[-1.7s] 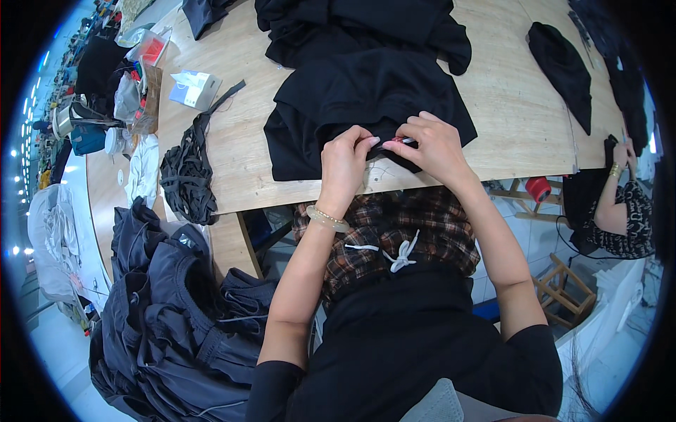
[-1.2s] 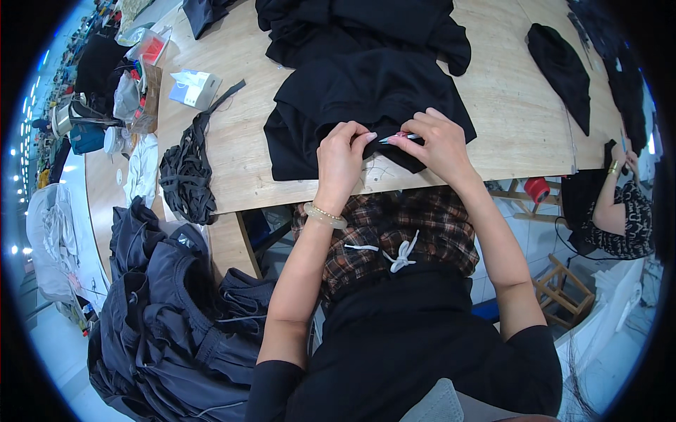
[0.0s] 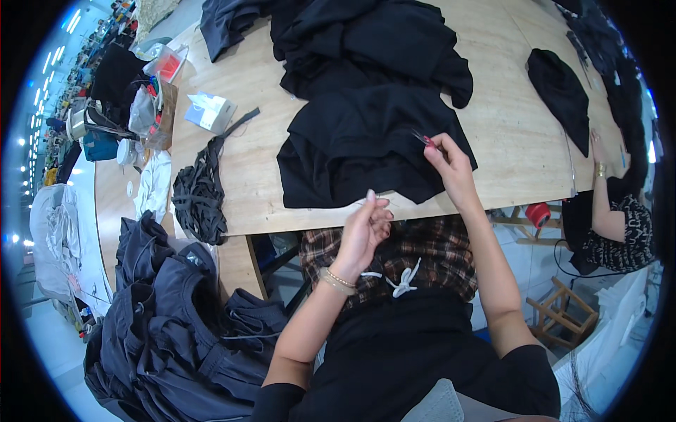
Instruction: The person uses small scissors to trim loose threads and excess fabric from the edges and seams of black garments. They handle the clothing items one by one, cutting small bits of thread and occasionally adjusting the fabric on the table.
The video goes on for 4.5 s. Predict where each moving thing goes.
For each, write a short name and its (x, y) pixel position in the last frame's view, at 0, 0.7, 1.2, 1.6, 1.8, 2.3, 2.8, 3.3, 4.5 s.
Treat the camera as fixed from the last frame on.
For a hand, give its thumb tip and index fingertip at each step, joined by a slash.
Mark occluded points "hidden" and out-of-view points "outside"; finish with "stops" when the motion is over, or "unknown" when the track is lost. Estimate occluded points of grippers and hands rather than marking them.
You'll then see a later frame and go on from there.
red-handled thread snips: (427, 141) (418, 220) (406, 209) (405, 184) (439, 139) (410, 177) (427, 168) (421, 174) (420, 180)
left hand: (365, 189)/(383, 204) (363, 184)/(372, 187) (365, 187)/(370, 188) (391, 197)/(388, 193) (392, 201)/(391, 196) (395, 203)/(396, 194) (391, 201)/(389, 189) stops
right hand: (419, 152)/(429, 156) (397, 228)/(399, 228) (386, 217)/(385, 213) (389, 174)/(391, 170) (404, 142)/(408, 145) (400, 161)/(400, 159) (420, 181)/(431, 157) (415, 188)/(425, 161) (412, 194)/(420, 170)

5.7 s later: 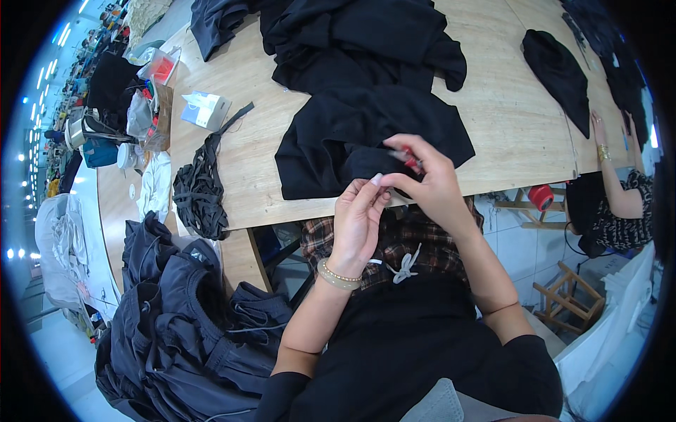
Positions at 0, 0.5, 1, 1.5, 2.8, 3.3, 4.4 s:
red-handled thread snips: (410, 160) (451, 136) (421, 184) (436, 175) (438, 158) (430, 163) (408, 180)
left hand: (372, 177)/(375, 179) (371, 174)/(378, 175) (386, 183)/(383, 175) (393, 185)/(387, 172) (394, 185)/(392, 177) stops
right hand: (387, 171)/(396, 150) (431, 136)/(426, 151) (405, 179)/(407, 168) (424, 186)/(438, 167) (429, 171)/(435, 152) (417, 173)/(422, 161) (402, 183)/(399, 170)

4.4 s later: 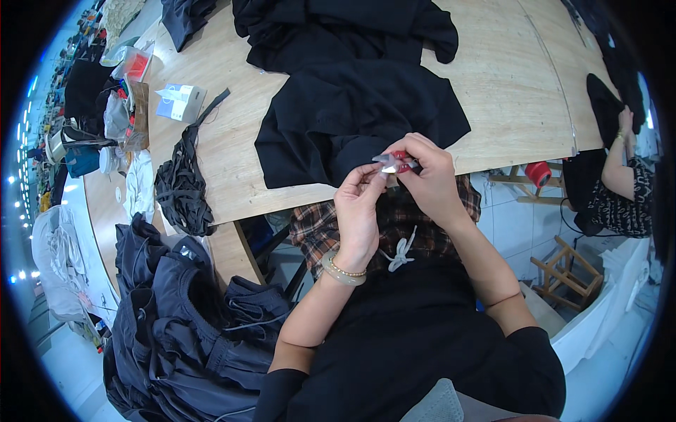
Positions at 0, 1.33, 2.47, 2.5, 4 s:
red-handled thread snips: (398, 161) (396, 186) (410, 148) (410, 148) (422, 130)
right hand: (392, 165)/(388, 151) (390, 171)/(389, 162) (405, 161)/(411, 139) (405, 161)/(411, 139) (397, 165)/(400, 118)

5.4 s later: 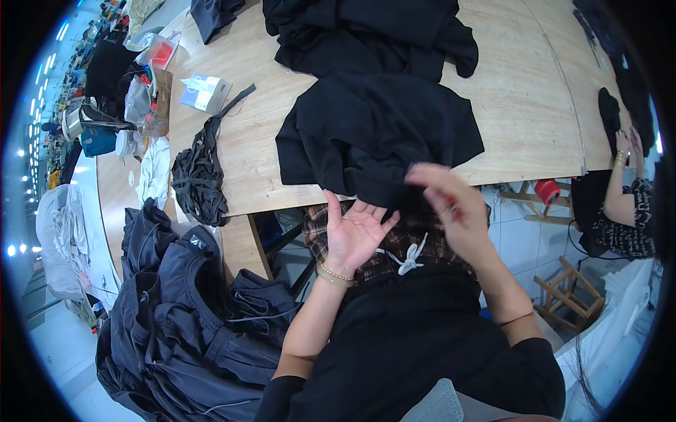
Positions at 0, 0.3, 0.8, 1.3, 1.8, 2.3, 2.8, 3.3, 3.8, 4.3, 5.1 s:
red-handled thread snips: (452, 205) (398, 281) (447, 252) (458, 215) (437, 169) (437, 176) (436, 174) (428, 176) (423, 174) (455, 146) (424, 167)
left hand: (320, 191)/(374, 177) (299, 176)/(385, 149) (281, 167)/(376, 130) (280, 170)/(385, 125) (373, 156)/(384, 162) (376, 167)/(384, 170) (377, 168)/(385, 166) (375, 170)/(385, 167) (377, 169)/(385, 168) (370, 179)/(380, 181) (309, 152)/(315, 152)
right hand: (431, 201)/(414, 181) (400, 243)/(384, 232) (412, 240)/(397, 220) (424, 216)/(415, 201) (420, 186)/(436, 153) (426, 187)/(442, 164) (426, 186)/(440, 164) (419, 188)/(433, 163) (418, 185)/(430, 164) (448, 153)/(460, 142) (422, 172)/(428, 168)

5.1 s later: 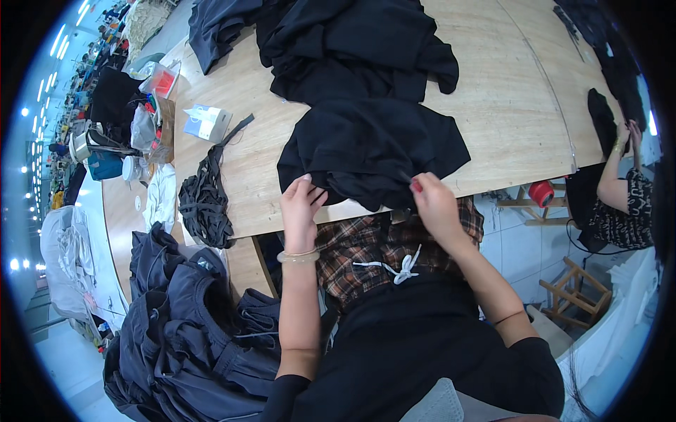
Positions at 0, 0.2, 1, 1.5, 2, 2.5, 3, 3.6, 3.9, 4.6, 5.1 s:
red-handled thread snips: (414, 184) (445, 159) (454, 123) (429, 127) (409, 128) (401, 135) (399, 132) (399, 171) (410, 147) (399, 146) (393, 156)
left hand: (306, 176)/(312, 176) (296, 178)/(305, 171) (304, 168)/(306, 182) (356, 164)/(360, 154) (365, 168)/(366, 161) (366, 172)/(369, 164) (364, 167)/(365, 156) (373, 179)/(370, 172) (366, 170)/(361, 167) (369, 162)/(354, 157) (369, 161)/(354, 158)
right hand: (412, 189)/(417, 184) (435, 166)/(433, 165) (440, 127)/(441, 128) (416, 130)/(411, 125) (403, 131)/(408, 126) (397, 143)/(404, 132) (388, 152)/(400, 135) (392, 180)/(398, 166) (400, 153)/(406, 150) (391, 147)/(411, 142) (383, 165)/(401, 150)

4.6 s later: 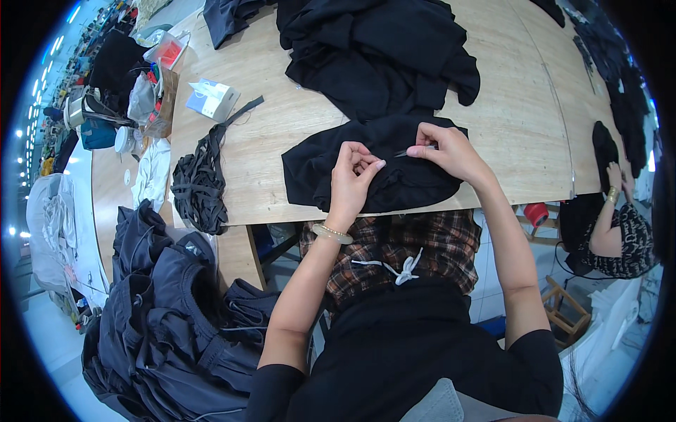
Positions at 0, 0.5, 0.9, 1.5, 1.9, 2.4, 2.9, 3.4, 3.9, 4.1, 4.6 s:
red-handled thread snips: (414, 151) (407, 160) (408, 159) (420, 158) (421, 161) (422, 164) (410, 218) (421, 216) (419, 211) (433, 204) (468, 181)
left hand: (381, 162)/(366, 155) (381, 162)/(367, 156) (379, 161)/(365, 155) (385, 182)/(384, 176) (386, 182)/(387, 174) (387, 183)/(385, 177) (376, 184)/(376, 184) (344, 192)/(347, 200) (372, 182)/(369, 180) (358, 173)/(352, 171) (282, 136)/(287, 136)
right hand: (407, 151)/(426, 148) (397, 167)/(415, 155) (397, 164)/(414, 153) (414, 165)/(426, 155) (416, 171)/(429, 159) (417, 171)/(433, 161) (423, 207)/(408, 218) (427, 205)/(415, 222) (428, 204)/(411, 218) (440, 199)/(419, 204) (480, 179)/(457, 182)

